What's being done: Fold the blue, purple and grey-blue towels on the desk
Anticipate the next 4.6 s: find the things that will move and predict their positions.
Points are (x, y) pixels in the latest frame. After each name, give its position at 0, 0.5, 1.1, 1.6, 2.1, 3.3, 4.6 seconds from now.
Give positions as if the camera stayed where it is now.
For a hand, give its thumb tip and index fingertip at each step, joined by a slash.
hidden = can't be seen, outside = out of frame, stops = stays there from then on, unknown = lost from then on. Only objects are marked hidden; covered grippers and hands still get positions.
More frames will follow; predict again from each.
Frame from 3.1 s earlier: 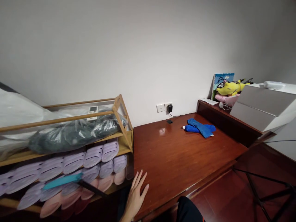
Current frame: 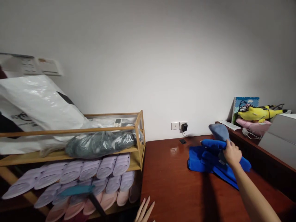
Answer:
bunch of blue and grey-blue towels: (219, 154) (216, 160) stops
blue towel: hidden (202, 169) (194, 181) (186, 191) (171, 214) (189, 219) (193, 215)
right hand: (225, 150)/(225, 142) (206, 173)/(197, 162) (197, 186)/(192, 171) (193, 200)/(188, 193) outside/(172, 213) (217, 204)/(213, 199) (183, 206)/(181, 192)

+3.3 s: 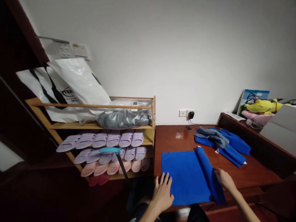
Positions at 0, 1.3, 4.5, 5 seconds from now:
blue towel: (191, 176) (194, 174) (194, 167) (196, 171)
left hand: (173, 193)/(173, 176) (175, 171)/(173, 160) (169, 170)/(171, 159) (163, 170)/(164, 161)
right hand: (213, 170)/(210, 167) (186, 168)/(185, 160) (230, 172)/(227, 166) (222, 164)/(225, 160)

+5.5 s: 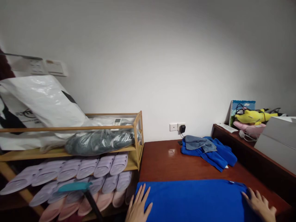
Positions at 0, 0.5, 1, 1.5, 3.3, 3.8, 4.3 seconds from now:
blue towel: (194, 202) (185, 200) (188, 191) (190, 196) (192, 202) stops
left hand: (149, 202)/(149, 188) (152, 196)/(151, 183) (151, 184)/(149, 174) unknown
right hand: (243, 192)/(246, 187) (210, 184)/(210, 176) (214, 171)/(217, 166) (219, 179)/(224, 172) unknown

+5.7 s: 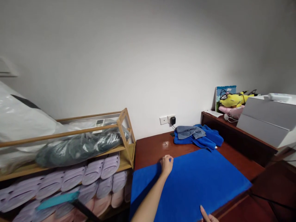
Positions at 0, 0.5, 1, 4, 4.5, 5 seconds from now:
blue towel: (184, 187) (189, 177) (188, 176) (189, 178) (178, 186) (168, 187)
left hand: (171, 159)/(173, 160) (178, 155)/(179, 155) (176, 157)/(179, 153) (178, 151)/(176, 149) (150, 149)/(152, 144) (125, 158)/(129, 148)

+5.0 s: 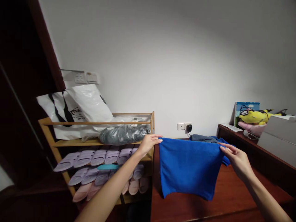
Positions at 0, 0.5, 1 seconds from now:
blue towel: (190, 168) (192, 176) (187, 186)
left hand: (164, 141)/(163, 137) (159, 146)/(158, 148) (148, 159)/(146, 161)
right hand: (221, 147)/(219, 144) (228, 152)/(226, 150) (230, 160)/(230, 159)

